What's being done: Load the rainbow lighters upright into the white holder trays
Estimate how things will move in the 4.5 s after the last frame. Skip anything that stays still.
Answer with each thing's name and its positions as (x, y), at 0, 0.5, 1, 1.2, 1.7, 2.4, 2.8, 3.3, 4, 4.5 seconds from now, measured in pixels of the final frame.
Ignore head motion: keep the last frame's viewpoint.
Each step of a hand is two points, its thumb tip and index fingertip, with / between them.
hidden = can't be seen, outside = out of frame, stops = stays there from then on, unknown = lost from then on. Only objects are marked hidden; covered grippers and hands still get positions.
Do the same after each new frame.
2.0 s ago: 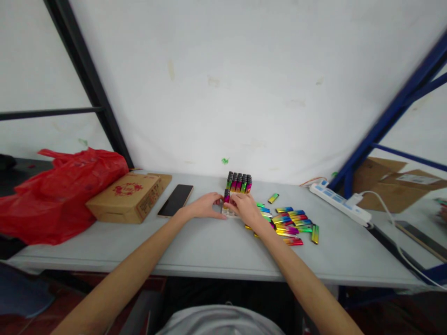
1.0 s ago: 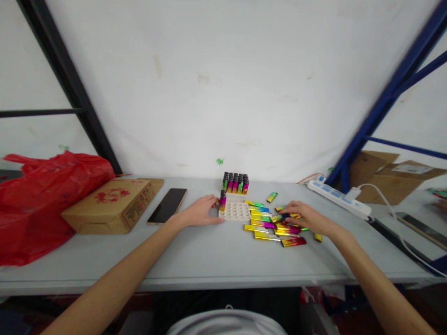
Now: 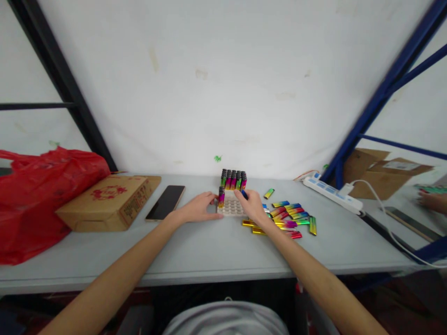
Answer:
blue and gold lighter: (244, 195) (243, 198) (233, 202) (228, 202) (222, 200) stops
green and gold lighter: hidden hidden hidden hidden hidden (253, 200) (251, 186) (245, 194) (242, 200) (232, 204)
right hand: (234, 189)/(243, 202) (235, 194)/(240, 203) (228, 197)/(233, 205) (227, 197)/(230, 205) (219, 205)/(228, 207) (256, 201)/(256, 202) (255, 185)/(256, 182) (243, 186)/(245, 195) (235, 196)/(240, 205) (230, 198)/(235, 207)

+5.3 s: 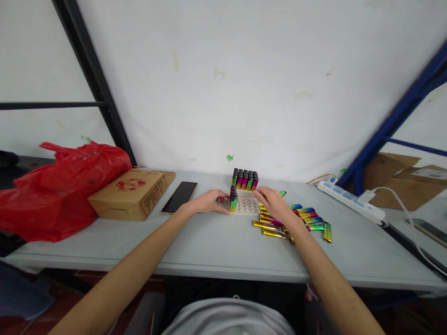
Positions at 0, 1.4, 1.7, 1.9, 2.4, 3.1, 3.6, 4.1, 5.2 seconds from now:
blue and gold lighter: hidden (262, 180) (255, 185) (254, 191) (254, 189) (242, 193) stops
green and gold lighter: (282, 194) (282, 194) (282, 194) (282, 194) (282, 194) (282, 194) (282, 194) (277, 194) (256, 189)
right hand: (253, 193)/(255, 199) (262, 171)/(260, 176) (246, 179)/(249, 189) (245, 187)/(252, 198) (245, 185)/(248, 193) (238, 193)/(242, 198) (240, 199)/(240, 199) (272, 195)/(272, 194) (249, 185)/(251, 185)

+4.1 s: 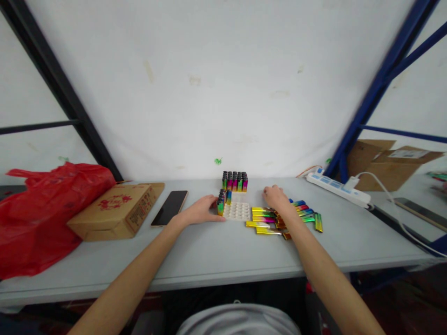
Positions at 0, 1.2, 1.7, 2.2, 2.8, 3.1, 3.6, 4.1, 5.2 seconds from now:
green and gold lighter: (267, 193) (243, 190) (239, 197) (240, 195) (238, 192) (233, 200) (229, 201) stops
right hand: (264, 193)/(264, 193) (237, 187)/(240, 187) (237, 188)/(241, 202) (238, 184)/(242, 201) (235, 188)/(234, 194) (230, 193)/(235, 197) (228, 197)/(232, 200) (241, 186)/(241, 193) (288, 237)/(282, 216)

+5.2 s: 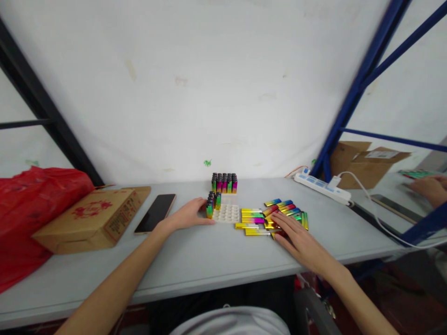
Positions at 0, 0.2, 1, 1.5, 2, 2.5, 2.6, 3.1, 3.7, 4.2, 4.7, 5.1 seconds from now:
gold metallic lighter: hidden hidden hidden hidden hidden hidden (257, 196) (249, 193) (236, 188) (236, 193) (235, 194) (223, 205)
right hand: (276, 238)/(270, 218) (278, 237)/(271, 218) (265, 232)/(261, 211) (251, 224)/(248, 207) (249, 217)/(247, 202) (257, 201)/(252, 194) (256, 198)/(252, 194) (251, 192)/(251, 192) (232, 185)/(240, 196) (230, 192)/(239, 201) (230, 193)/(236, 201) (221, 200)/(228, 208)

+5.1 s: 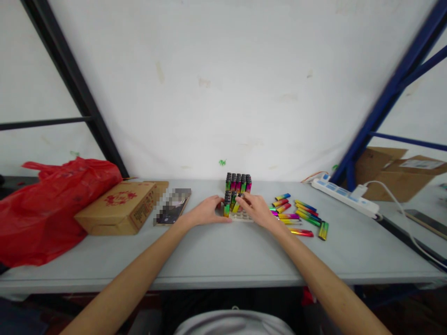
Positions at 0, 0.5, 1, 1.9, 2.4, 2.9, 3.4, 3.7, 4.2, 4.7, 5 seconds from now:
green and gold lighter: (323, 230) (323, 230) (323, 230) (334, 223) (267, 179) (255, 195) (238, 206) (233, 203) stops
right hand: (236, 199)/(242, 207) (238, 203)/(244, 208) (307, 199)/(304, 196) (323, 217)/(326, 210) (258, 176)/(263, 189) (247, 191)/(251, 201) (238, 200)/(244, 207) (232, 206)/(236, 207) (275, 189)/(275, 192) (274, 204)/(287, 206) (278, 196)/(282, 192)

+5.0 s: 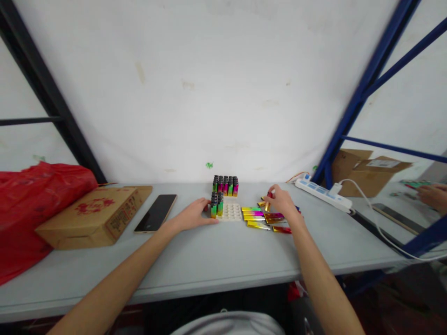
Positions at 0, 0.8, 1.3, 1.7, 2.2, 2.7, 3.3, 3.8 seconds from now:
red and gold lighter: (269, 200) (240, 198) (244, 200) (228, 211) (223, 209) (221, 209) (216, 212) (216, 212)
right hand: (264, 197)/(268, 193) (232, 195)/(237, 203) (236, 194)/(241, 205) (225, 204)/(231, 212) (221, 212)/(226, 213) (220, 216)/(227, 215) (269, 196)/(265, 193) (264, 204)/(262, 202)

